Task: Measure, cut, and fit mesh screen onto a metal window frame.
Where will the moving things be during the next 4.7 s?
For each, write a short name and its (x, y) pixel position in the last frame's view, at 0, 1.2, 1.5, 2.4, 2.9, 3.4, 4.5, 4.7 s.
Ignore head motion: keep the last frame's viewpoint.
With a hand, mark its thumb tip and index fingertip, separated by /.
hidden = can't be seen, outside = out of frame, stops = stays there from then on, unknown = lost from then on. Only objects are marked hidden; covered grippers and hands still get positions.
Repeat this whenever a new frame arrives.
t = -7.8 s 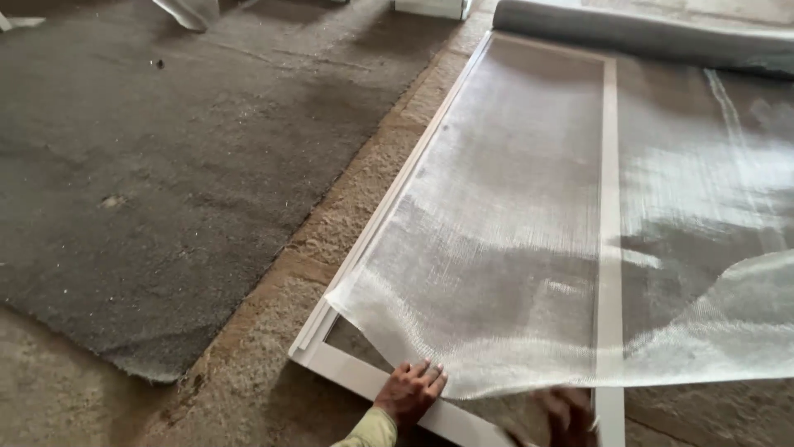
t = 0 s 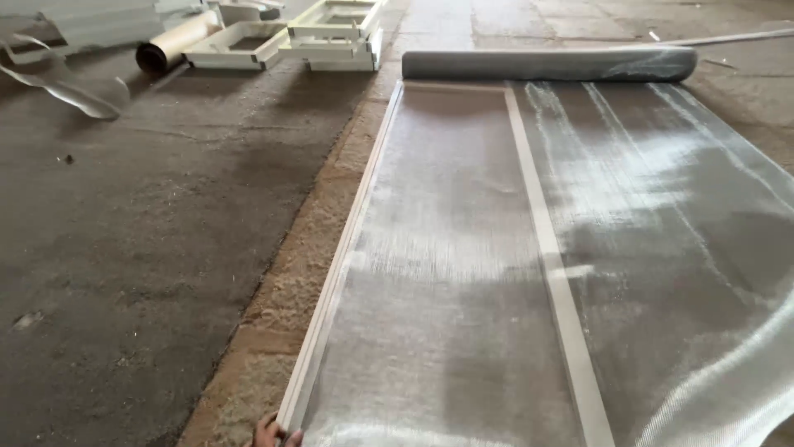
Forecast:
silver mesh screen sheet: (546, 248) (555, 324) (526, 320) (517, 327) (523, 323) (517, 310) (518, 319) (523, 320)
left hand: (300, 423)/(286, 414) outside outside outside outside outside outside outside
right hand: outside/(594, 435) outside outside outside outside outside outside outside

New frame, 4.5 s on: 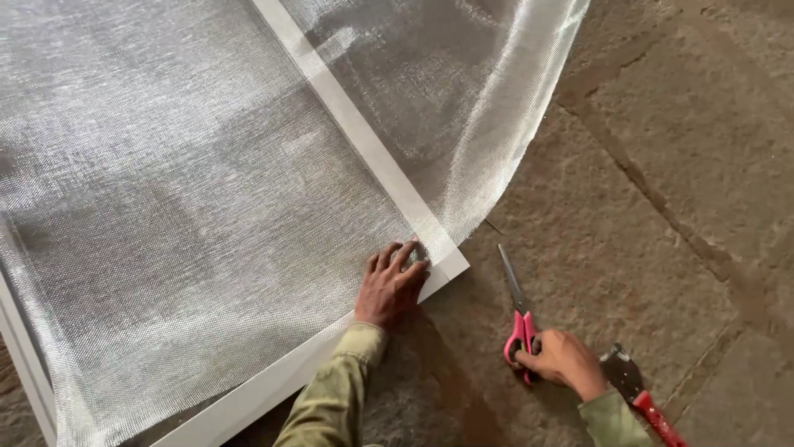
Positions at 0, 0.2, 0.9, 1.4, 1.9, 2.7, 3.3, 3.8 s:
pink-handled scissors: (520, 317) (505, 337) (441, 321) (435, 307) (438, 306) (438, 294) (438, 298) (462, 325)
left hand: (425, 277)/(425, 262) (426, 279)/(428, 263) (425, 278)/(426, 262) (424, 277)/(425, 260) (422, 277)/(425, 260) (420, 277)/(425, 254) (425, 277)/(422, 257) (434, 255)/(421, 258)
right hand: (517, 355)/(540, 359) (511, 364)/(502, 376) (431, 343)/(439, 363) (423, 322)/(436, 349) (430, 329)/(435, 341) (426, 307)/(436, 332) (427, 312)/(435, 333) (483, 330)/(486, 358)

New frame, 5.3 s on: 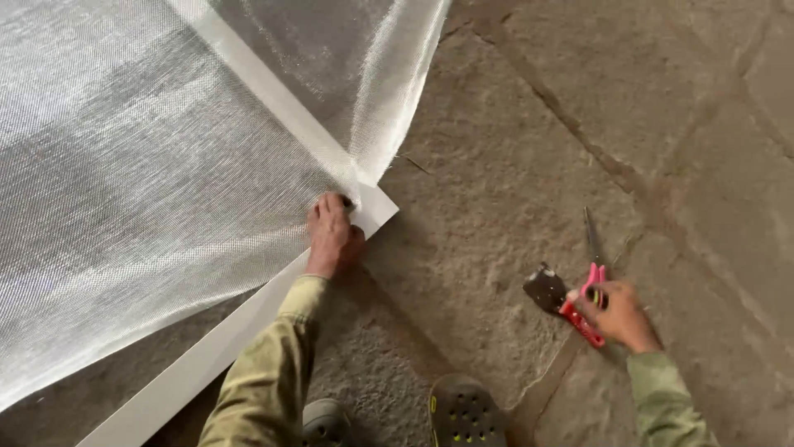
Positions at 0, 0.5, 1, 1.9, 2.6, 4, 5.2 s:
silver mesh screen sheet: (211, 143) (175, 157) (174, 182) (260, 152) (259, 162) (260, 143) (268, 145)
pink-handled scissors: (595, 264) (550, 250) (550, 250) hidden hidden hidden hidden
red-handled putty knife: (563, 305) (576, 277) (498, 221) (334, 105) (324, 126) (331, 131) (347, 148)
left hand: (354, 226)/(346, 199) (363, 226)/(365, 213) (348, 210)/(345, 209) (359, 201)/(356, 196) (353, 199)/(355, 206) (358, 215)/(357, 218) (361, 222)/(336, 209)
right hand: (579, 298)/(600, 285) (614, 292)/(631, 302) unknown

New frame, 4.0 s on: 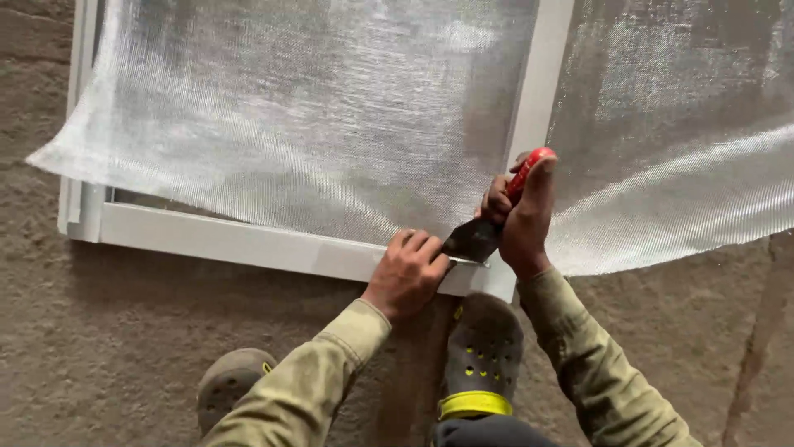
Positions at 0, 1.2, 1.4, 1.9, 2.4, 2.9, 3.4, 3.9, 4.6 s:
silver mesh screen sheet: (434, 124) (439, 134) (451, 130) (454, 110) (447, 116) (441, 98) (398, 97) (401, 101) (431, 92)
red-handled putty knife: (501, 209) (497, 244) (503, 218) (481, 196) (452, 203) (481, 224) (418, 187) (407, 194) (439, 199)
left hand: (439, 265)/(436, 265) (436, 269)/(429, 239) (416, 265)/(418, 255) (411, 258)/(408, 254) (415, 249)/(403, 239) (385, 256)/(388, 239) (355, 251)/(351, 242) (370, 243)/(353, 231) (369, 252)/(380, 233)
right hand: (553, 162)/(513, 170) (534, 216)/(505, 219) (551, 166)/(514, 180) (540, 146)/(501, 156) (482, 136)/(460, 162) (512, 183)/(486, 190) (462, 132)/(432, 147) (433, 134)/(414, 163) (464, 146)/(444, 166)

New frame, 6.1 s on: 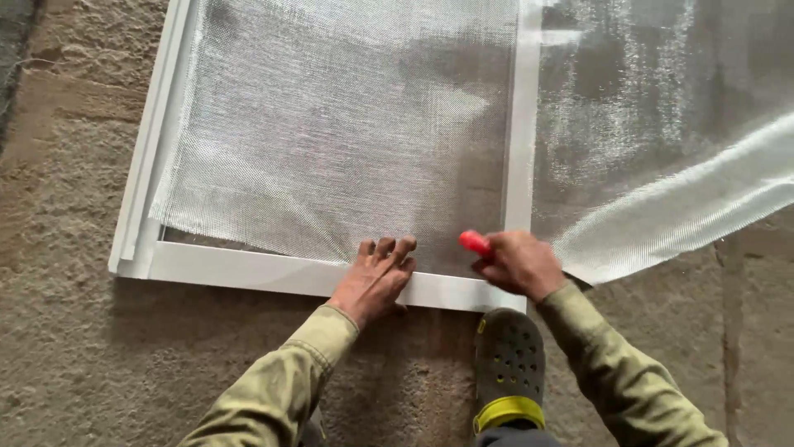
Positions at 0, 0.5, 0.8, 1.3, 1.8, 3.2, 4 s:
silver mesh screen sheet: (478, 130) (522, 134) (520, 154) (479, 136) (419, 98) (317, 35) (434, 46)
red-handled putty knife: (502, 255) outside (792, 343) (660, 289) (379, 173) (332, 179) (474, 213)
left hand: (403, 310)/(407, 262) (525, 317)/(504, 287) (529, 314)/(509, 293) (445, 276)/(441, 261) (320, 255)/(313, 237) (276, 205)/(240, 190) (198, 208)/(183, 207)
right hand: (493, 264)/(490, 248) (761, 268)/(792, 268) (769, 285)/outside (736, 235)/(700, 197) (414, 115)/(403, 105) (353, 142)/(348, 140) (453, 202)/(454, 198)

